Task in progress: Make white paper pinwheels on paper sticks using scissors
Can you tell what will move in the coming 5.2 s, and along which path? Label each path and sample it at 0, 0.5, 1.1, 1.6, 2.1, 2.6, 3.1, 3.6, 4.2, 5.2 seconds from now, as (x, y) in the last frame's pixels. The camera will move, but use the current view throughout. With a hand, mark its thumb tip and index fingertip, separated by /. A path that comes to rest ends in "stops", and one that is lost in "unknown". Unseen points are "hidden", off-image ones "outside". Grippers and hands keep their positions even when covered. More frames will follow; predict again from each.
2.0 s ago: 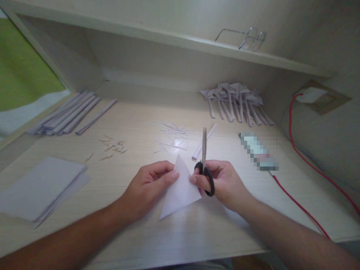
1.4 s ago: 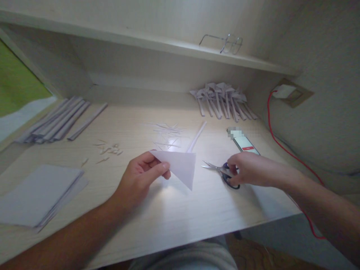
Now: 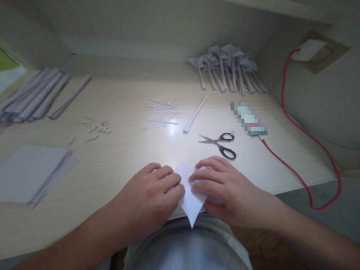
white paper square: (190, 197) (182, 188) (175, 188) (172, 185) (171, 185) (173, 185) (176, 184) stops
left hand: (177, 197)/(176, 200) (165, 197)/(179, 195) (163, 206)/(171, 201) (162, 196)/(166, 197) (158, 195)/(163, 194) (161, 199)/(170, 197) (162, 205)/(175, 197) (160, 204)/(175, 196) (168, 197)/(177, 193) (166, 198)/(178, 190)
right hand: (203, 198)/(193, 194) (199, 203)/(188, 202) (183, 179)/(186, 183) (181, 177)/(183, 180) (182, 176)/(185, 180) (181, 175)/(184, 179) (181, 174)/(185, 178) (182, 173)/(182, 169) (184, 171)/(182, 173) (187, 169)/(186, 169)

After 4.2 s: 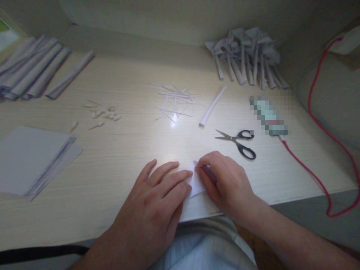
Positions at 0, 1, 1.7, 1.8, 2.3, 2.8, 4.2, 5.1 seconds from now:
white paper square: (195, 181) (196, 182) (199, 177) (200, 177) (198, 180) (191, 206) (237, 197) (173, 208)
left hand: (185, 196)/(194, 192) (182, 197)/(195, 189) (179, 197)/(190, 185) (180, 197)/(190, 184) (178, 201)/(186, 182) (180, 215)/(182, 197) (217, 213)/(209, 212) (203, 218)/(194, 236)
right hand: (202, 168)/(199, 171) (207, 167)/(205, 167) (208, 227)/(209, 186) (211, 223)/(214, 185) (208, 220)/(212, 184) (206, 228)/(202, 207) (259, 231)/(241, 213) (243, 179)/(231, 171)

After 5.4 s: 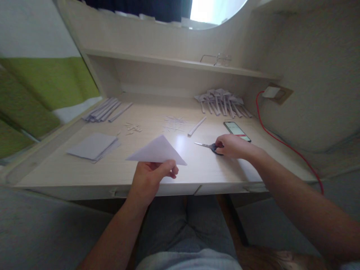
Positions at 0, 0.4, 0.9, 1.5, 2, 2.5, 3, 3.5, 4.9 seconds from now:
white paper square: (159, 151) (152, 152) (149, 148) (153, 148) (152, 148) (155, 146) (159, 143) (160, 135) (171, 141)
black-handled scissors: (211, 147) (219, 153) (196, 190) (197, 191) (197, 191) (198, 188) (195, 178) (190, 163) (211, 141)
left hand: (176, 161)/(175, 166) (168, 160)/(169, 175) (167, 160)/(165, 181) (169, 159)/(168, 178) (168, 159)/(168, 179) (171, 157)/(169, 177) (174, 153)/(171, 173) (174, 145)/(171, 160) (179, 147)/(181, 164)
right hand: (219, 151)/(218, 151) (218, 160)/(223, 158) (192, 207)/(190, 202) (191, 207)/(194, 204) (191, 208)/(194, 204) (191, 198)/(198, 203) (188, 186)/(196, 192) (184, 169)/(193, 179) (211, 138)/(214, 142)

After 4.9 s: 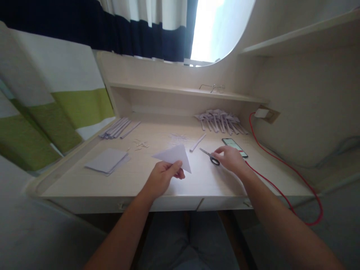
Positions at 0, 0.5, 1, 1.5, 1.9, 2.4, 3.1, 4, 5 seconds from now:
white paper square: (176, 156) (191, 170) (192, 166) (188, 170) (189, 172) (191, 189) (189, 180) (188, 161) (185, 155)
left hand: (183, 162)/(184, 177) (178, 163)/(178, 179) (182, 165)/(181, 167) (179, 173)/(179, 170) (178, 180)/(180, 177) (193, 200)/(193, 185) (183, 184)/(181, 189) (180, 170)/(185, 171) (186, 149)/(186, 154)
right hand: (211, 154)/(213, 157) (196, 163)/(201, 169) (194, 172)/(193, 176) (199, 172)/(197, 165) (197, 176)/(200, 168) (197, 190)/(192, 189) (197, 180)/(197, 180) (200, 164)/(194, 165) (200, 151)/(192, 150)

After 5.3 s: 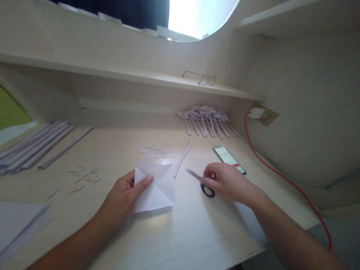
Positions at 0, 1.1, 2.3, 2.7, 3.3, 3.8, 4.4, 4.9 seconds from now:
white paper square: (156, 186) (153, 177) (143, 165) (140, 160) (141, 161) (141, 161) (141, 161) (143, 163)
black-handled scissors: (202, 181) (195, 157) (188, 165) (174, 191) (173, 197) stops
left hand: (158, 177)/(155, 183) (155, 177)/(150, 173) unknown
right hand: (202, 179)/(205, 180) (184, 170)/(192, 167) (177, 178)/(183, 175) (166, 214)/(176, 204) (166, 222)/(178, 207) (165, 221)/(178, 208) (164, 217)/(182, 207) (165, 218)/(182, 208)

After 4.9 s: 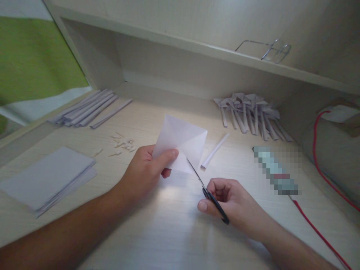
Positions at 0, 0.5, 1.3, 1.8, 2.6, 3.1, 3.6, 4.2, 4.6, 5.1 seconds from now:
white paper square: (181, 145) (185, 149) (186, 150) (181, 145) (203, 173) (178, 139) (181, 143) (181, 141) (182, 141) (190, 150)
black-handled scissors: (206, 191) (207, 191) (206, 191) (207, 193) (238, 168) (213, 181) (207, 196) (207, 194) (207, 191) (208, 190)
left hand: (178, 151)/(166, 172) (183, 156)/(170, 177) (185, 158)/(173, 177) (179, 151)/(169, 167) (197, 170)/(195, 184) (173, 146)/(168, 161) (175, 148)/(169, 163) (176, 148)/(169, 162) (176, 148)/(169, 164) (182, 154)/(172, 173)
right hand: (195, 210)/(212, 205) (195, 209)/(210, 204) (195, 208)/(212, 204) (198, 217)/(212, 208) (212, 178)/(213, 175) (201, 198)/(206, 198) (195, 220)/(207, 213) (195, 212)/(213, 212) (196, 209)/(212, 212) (195, 213)/(208, 208)

